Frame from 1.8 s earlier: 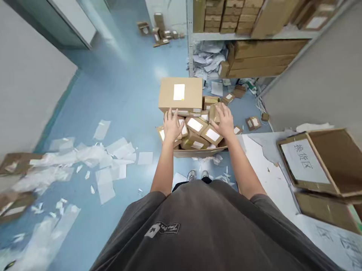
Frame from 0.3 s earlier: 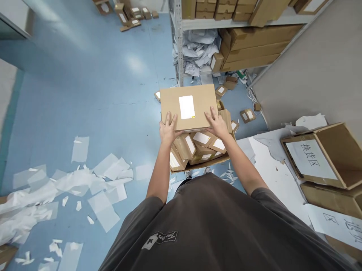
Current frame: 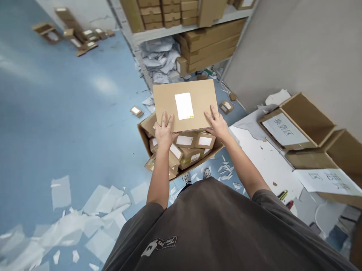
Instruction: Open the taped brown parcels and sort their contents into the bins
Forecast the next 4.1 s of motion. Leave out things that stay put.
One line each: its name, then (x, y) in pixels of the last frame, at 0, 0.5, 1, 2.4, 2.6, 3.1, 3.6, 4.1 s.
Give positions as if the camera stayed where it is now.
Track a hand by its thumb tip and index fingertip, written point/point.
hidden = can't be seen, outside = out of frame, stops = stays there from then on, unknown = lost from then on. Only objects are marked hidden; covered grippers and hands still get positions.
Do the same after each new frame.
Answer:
taped brown cardboard parcel with white labels: (186, 106) (292, 130) (296, 155) (284, 157) (283, 159) (282, 158) (304, 164) (309, 156)
left hand: (182, 131)/(172, 115) (259, 146)/(264, 124) (268, 161)/(274, 147) (262, 156)/(260, 146) (260, 161)/(258, 151) (257, 166)/(262, 155) (290, 153)/(287, 145) (283, 157)/(290, 144)
right hand: (205, 129)/(206, 109) (277, 155)/(297, 141) (280, 174)/(292, 167) (277, 171)/(281, 164) (274, 173)/(279, 168) (264, 178)/(274, 169) (308, 169)/(307, 165) (295, 169)/(309, 163)

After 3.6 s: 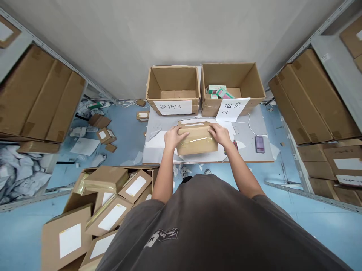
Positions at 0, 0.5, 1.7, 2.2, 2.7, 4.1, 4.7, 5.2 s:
taped brown cardboard parcel with white labels: (197, 138) (196, 124) (195, 128) (195, 129) (197, 129) (190, 129) (191, 127) (185, 129)
left hand: (188, 133)/(182, 127) (191, 137)/(184, 123) (189, 128)/(181, 119) (191, 150)/(185, 138) (186, 125)/(177, 116) (188, 152)/(176, 152) (188, 150)/(184, 133) (200, 150)/(191, 140)
right hand: (208, 130)/(208, 125) (206, 135)/(208, 120) (204, 127)/(206, 118) (205, 150)/(206, 136) (209, 124)/(211, 115) (193, 147)/(187, 138) (196, 149)/(197, 134) unknown

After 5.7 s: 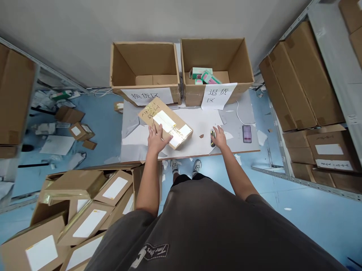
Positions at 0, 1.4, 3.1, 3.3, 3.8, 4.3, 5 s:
taped brown cardboard parcel with white labels: (165, 123) (165, 127) (166, 131) (167, 130) (168, 129) (166, 130) (166, 133)
yellow and black utility knife: (213, 137) (192, 117) hidden (176, 134) (194, 140) (199, 143) (199, 140)
left hand: (172, 137)/(160, 124) (171, 139)/(160, 127) (158, 133)/(145, 124) (158, 133)/(144, 123) (160, 134)/(151, 123) (175, 147)/(181, 131) (178, 148)/(181, 131)
right hand: (212, 136)/(213, 127) (193, 124)/(194, 118) unknown

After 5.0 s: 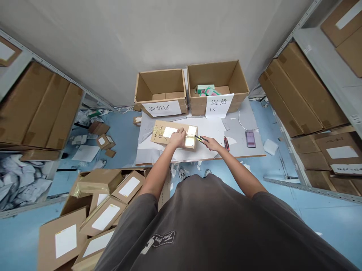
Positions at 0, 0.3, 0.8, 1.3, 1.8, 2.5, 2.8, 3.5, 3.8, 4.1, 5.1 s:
left hand: (184, 148)/(186, 134) (184, 148)/(186, 133) (184, 148)/(186, 133) (183, 148)/(186, 133) (184, 148)/(186, 132) (187, 139)/(186, 130) (188, 137)/(190, 126) (189, 139)/(189, 123) (189, 133)/(189, 124) (189, 133)/(187, 125) (173, 132)/(171, 123)
right hand: (203, 141)/(200, 138) (203, 141)/(199, 138) (201, 139)/(198, 136) (200, 141)/(197, 139) (199, 142)/(198, 140) (206, 136)/(206, 141) (203, 135)/(204, 137) (202, 136)/(204, 139) (200, 137)/(203, 139) (199, 136)/(202, 136) (191, 144)/(198, 143)

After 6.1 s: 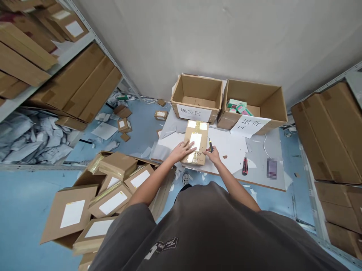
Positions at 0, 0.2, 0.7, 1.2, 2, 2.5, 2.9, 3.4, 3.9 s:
taped brown cardboard parcel with white labels: (195, 143) (193, 143) (189, 143) (187, 144) (189, 145) (188, 142) (188, 142) (188, 145) (187, 146)
yellow and black utility knife: (211, 147) (210, 139) (214, 129) (216, 149) (218, 161) (221, 151) (220, 150) (218, 151) (217, 148)
left hand: (186, 153)/(195, 148) (189, 159)/(199, 151) (197, 157)/(201, 143) (198, 158)/(203, 143) (198, 160)/(203, 143) (201, 149)/(206, 137) (200, 149)/(205, 135) (203, 145)/(203, 136) (203, 146)/(203, 138)
right hand: (204, 151)/(210, 149) (204, 146)/(208, 143) (210, 131)/(210, 133) (215, 150)/(217, 153) (211, 156)/(215, 160) (221, 152)/(220, 155) (219, 150)/(217, 151) (216, 152)/(215, 149) (217, 150)/(216, 147)

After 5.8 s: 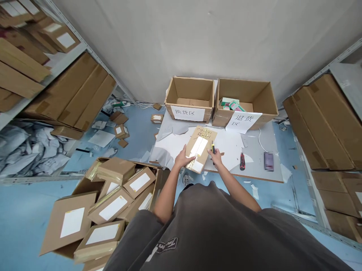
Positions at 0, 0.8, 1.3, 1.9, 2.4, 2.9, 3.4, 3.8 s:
taped brown cardboard parcel with white labels: (199, 149) (200, 144) (197, 146) (185, 147) (190, 146) (190, 143) stops
yellow and black utility knife: (213, 149) (216, 142) (217, 150) (200, 149) (187, 132) (181, 125) (185, 131) (204, 146)
left hand: (195, 157)/(185, 144) (186, 150)/(184, 150) (188, 153)/(187, 153) (176, 151)/(172, 149) (186, 144)/(178, 133) (188, 140)/(180, 129) (187, 143)/(177, 129) (185, 143)/(175, 128)
right hand: (209, 147)/(213, 149) (212, 142)/(215, 145) (211, 150)/(215, 152) (196, 149)/(197, 151) (185, 134)/(186, 133) (179, 130)/(182, 127) (184, 138)/(186, 134) (204, 153)/(204, 150)

